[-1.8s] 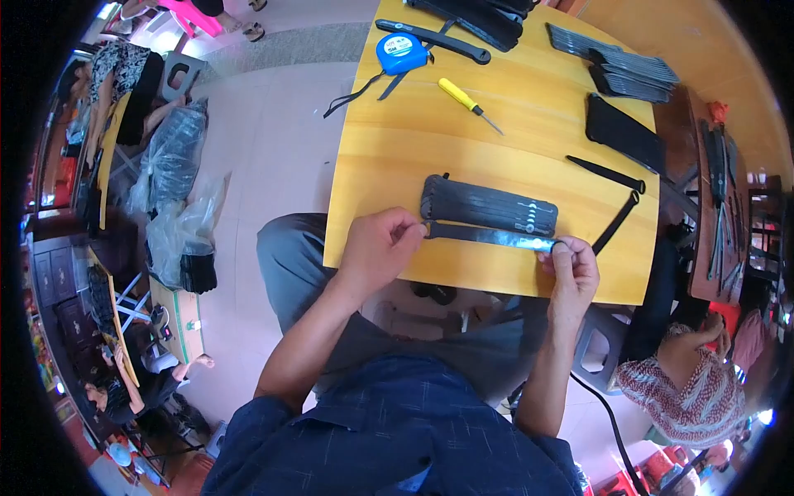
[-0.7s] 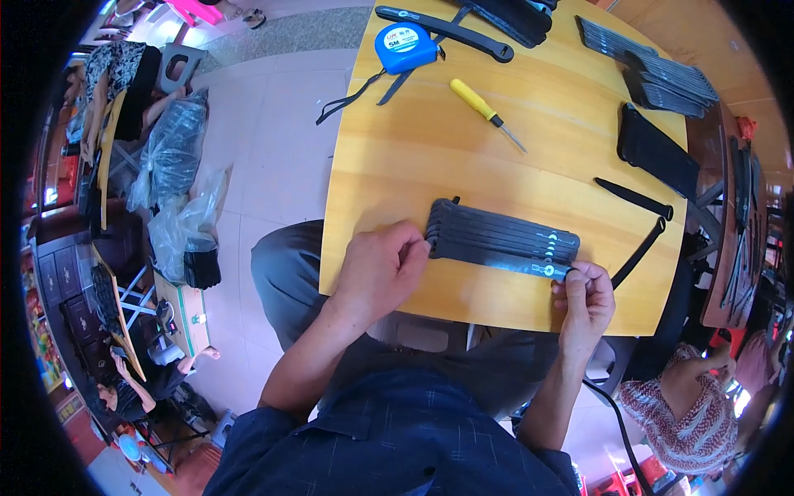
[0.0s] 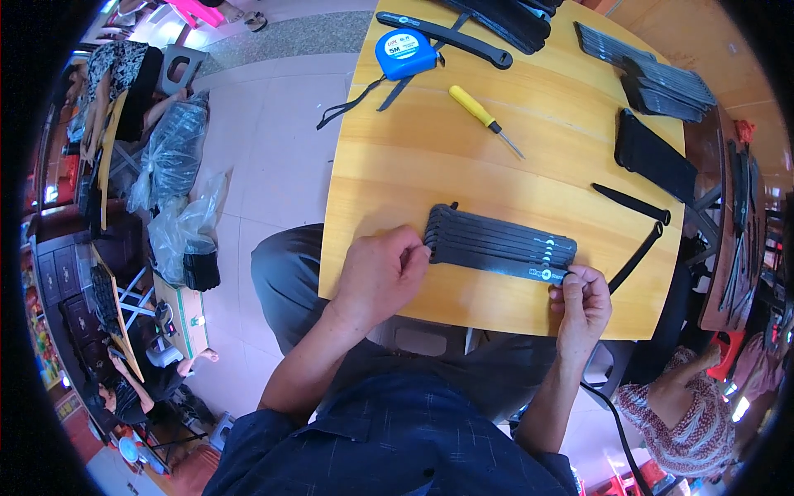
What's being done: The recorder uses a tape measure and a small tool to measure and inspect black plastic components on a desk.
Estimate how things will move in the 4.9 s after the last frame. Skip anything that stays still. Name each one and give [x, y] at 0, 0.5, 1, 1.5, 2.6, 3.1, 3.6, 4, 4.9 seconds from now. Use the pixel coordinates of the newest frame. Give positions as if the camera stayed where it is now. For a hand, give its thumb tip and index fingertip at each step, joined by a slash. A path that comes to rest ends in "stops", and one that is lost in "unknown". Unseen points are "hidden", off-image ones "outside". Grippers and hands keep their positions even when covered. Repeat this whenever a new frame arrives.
left hand: [423, 248]/[413, 255] [424, 248]/[414, 255] [423, 248]/[413, 256] [426, 247]/[414, 253] [425, 243]/[414, 249] [429, 242]/[418, 247] [425, 253]/[419, 243] [481, 300]/[488, 249] [429, 286]/[416, 229]
right hand: [571, 274]/[571, 269] [571, 274]/[570, 269] [570, 273]/[569, 269] [569, 268]/[568, 265] [567, 262]/[565, 265] [567, 259]/[566, 263] [572, 269]/[597, 252] [482, 292]/[506, 249] [502, 289]/[548, 250]

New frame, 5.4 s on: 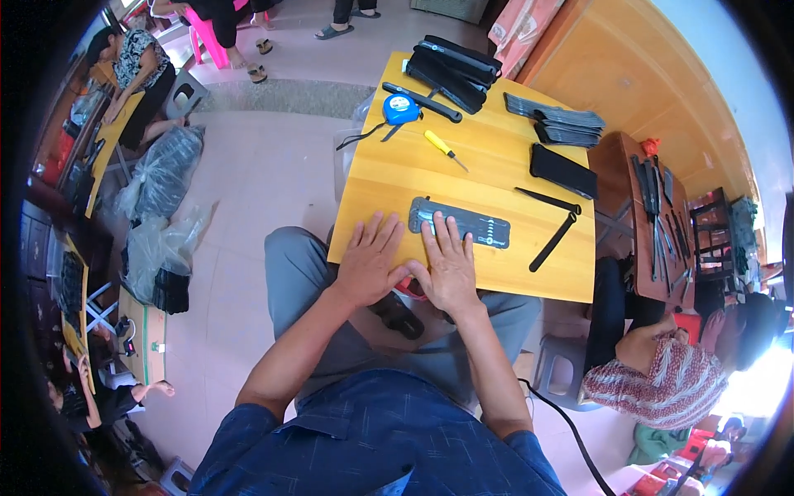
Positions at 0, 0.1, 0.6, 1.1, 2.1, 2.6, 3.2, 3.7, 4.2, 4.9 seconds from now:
black cable tie strap: [553, 242] [553, 242] [553, 242] [553, 242] [546, 251] [538, 253] [538, 263] [541, 266] stops
right hand: [409, 264]/[429, 223] [411, 265]/[431, 224] [462, 266]/[490, 234] [459, 268]/[489, 234] [510, 294]/[529, 275] [527, 292]/[530, 280] [524, 302]/[531, 284] [527, 308]/[533, 289] stops

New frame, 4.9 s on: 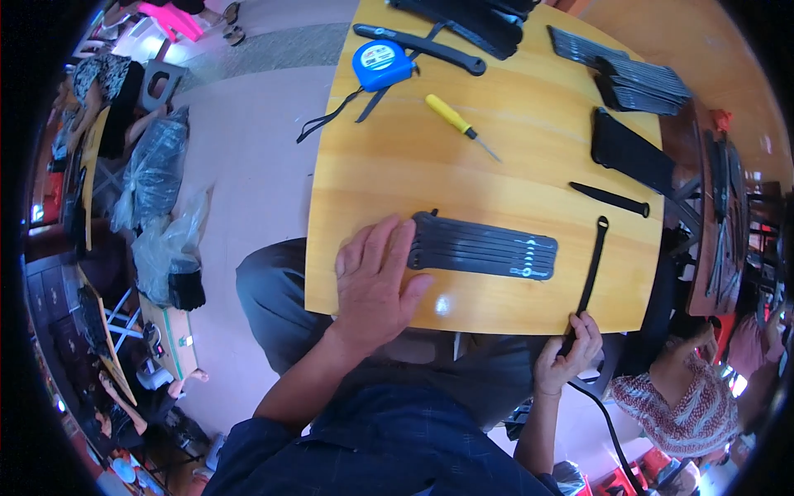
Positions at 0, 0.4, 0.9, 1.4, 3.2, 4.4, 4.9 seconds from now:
left hand: [421, 281]/[409, 227] [411, 273]/[401, 224] [420, 260]/[405, 216] [410, 253]/[403, 216] [399, 255]/[405, 228] [399, 254]/[404, 227] [392, 251]/[399, 236]
right hand: [564, 338]/[576, 318] [562, 333]/[569, 316] [564, 322]/[569, 309] stops

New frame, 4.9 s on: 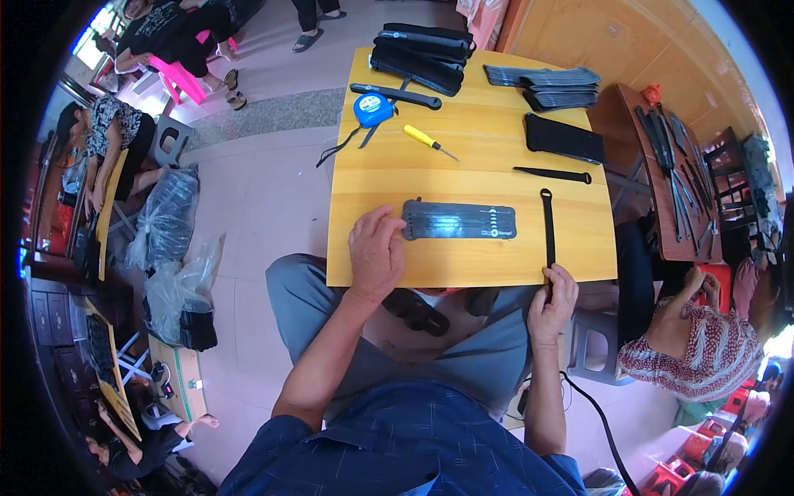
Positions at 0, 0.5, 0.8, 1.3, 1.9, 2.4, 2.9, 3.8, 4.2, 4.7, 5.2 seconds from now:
black cable tie strap: [550, 239] [551, 240] [534, 248] [502, 311] [474, 293] [467, 267] [467, 260] [463, 240] stops
left hand: [394, 236]/[398, 223] [396, 237]/[399, 225] [394, 236]/[397, 223] [450, 304]/[449, 270] [421, 296]/[428, 294] [418, 275]/[416, 276] [417, 268]/[415, 270] [405, 244]/[399, 253] stops
right hand: [549, 288]/[548, 272] [550, 289]/[549, 272] [559, 287]/[556, 281] [572, 318]/[572, 314] [535, 287]/[535, 278] [540, 260]/[540, 253] [541, 257]/[540, 251] [524, 242]/[524, 243] stops

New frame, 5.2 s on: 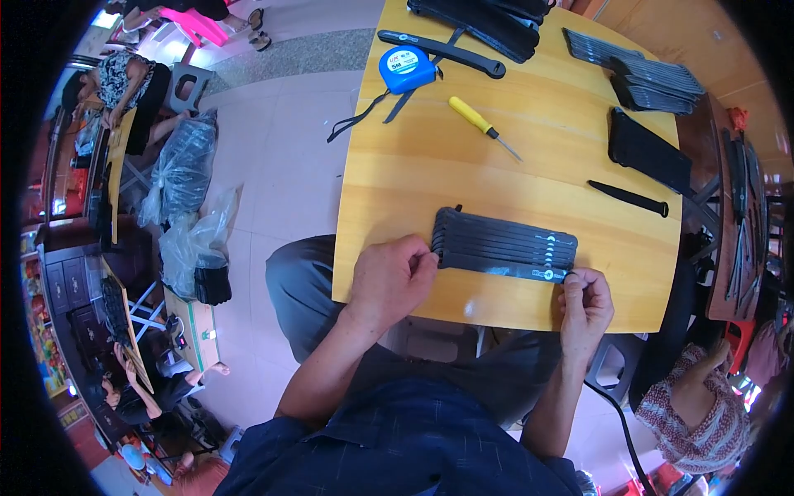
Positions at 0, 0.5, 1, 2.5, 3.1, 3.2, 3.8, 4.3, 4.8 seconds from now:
left hand: [432, 257]/[423, 264] [433, 257]/[422, 266] [433, 256]/[423, 263] [435, 253]/[424, 258] [457, 304]/[462, 262] [470, 308]/[474, 257] [474, 307]/[470, 245] [453, 295]/[440, 234] [458, 296]/[457, 241]
right hand: [573, 274]/[572, 278] [571, 274]/[570, 278] [569, 274]/[569, 276] [569, 266]/[569, 270] [500, 295]/[526, 258] [482, 299]/[505, 255] [510, 297]/[552, 253] [527, 287]/[572, 253] [447, 297]/[477, 243]

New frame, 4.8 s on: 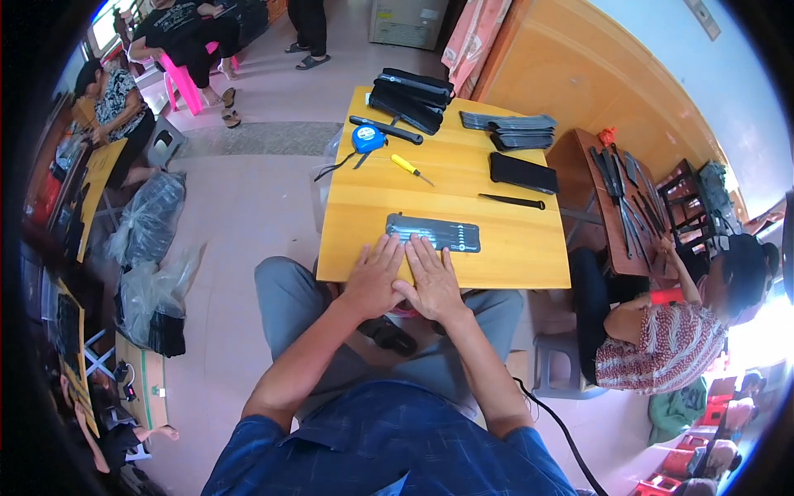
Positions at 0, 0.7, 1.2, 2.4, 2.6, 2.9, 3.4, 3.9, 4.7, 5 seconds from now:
black cable tie strap: [512, 201] [512, 201] [514, 193] [439, 267] [434, 261] stops
left hand: [405, 290]/[399, 245] [404, 297]/[400, 253] [394, 306]/[392, 271] [387, 265]/[390, 272] [383, 260]/[382, 266] [383, 256]/[378, 260] stops
right hand: [397, 283]/[413, 242] [491, 215]/[508, 197] [515, 194]/[516, 193] [490, 261]/[491, 258] [483, 254]/[484, 254] stops

